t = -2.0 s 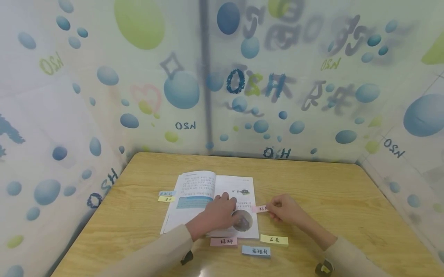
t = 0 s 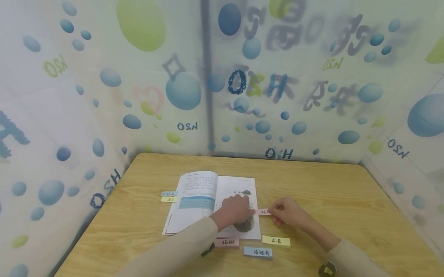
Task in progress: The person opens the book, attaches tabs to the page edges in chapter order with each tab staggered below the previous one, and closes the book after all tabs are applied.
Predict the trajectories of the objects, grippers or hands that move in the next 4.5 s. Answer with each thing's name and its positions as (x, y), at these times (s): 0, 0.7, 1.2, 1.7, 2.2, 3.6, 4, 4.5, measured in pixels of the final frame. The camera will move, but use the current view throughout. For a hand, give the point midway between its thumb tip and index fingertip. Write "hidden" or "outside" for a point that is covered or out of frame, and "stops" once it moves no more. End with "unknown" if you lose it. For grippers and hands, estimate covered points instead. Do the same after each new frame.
green-covered paperback book: (214, 205) (214, 205) (214, 205) (215, 205) (216, 200) (216, 193) stops
pink sticky tab with writing: (264, 212) (264, 212) (268, 202) stops
left hand: (246, 211) (237, 220) (229, 223) (230, 222) (231, 215) (219, 213) (203, 216) (194, 210)
right hand: (265, 214) (266, 205) (255, 207) (240, 233) (241, 228) (241, 215) unknown

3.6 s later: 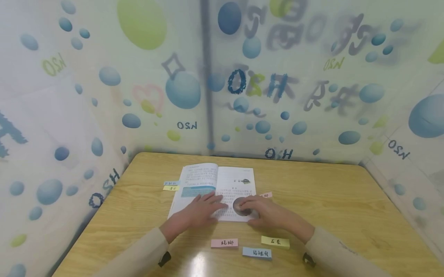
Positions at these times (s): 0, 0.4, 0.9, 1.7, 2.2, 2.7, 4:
green-covered paperback book: (215, 193) (215, 193) (215, 193) (215, 192) (215, 193) (216, 191) (238, 192)
left hand: (218, 214) (202, 217) (193, 210) (191, 208) (192, 206) (186, 200) (230, 200)

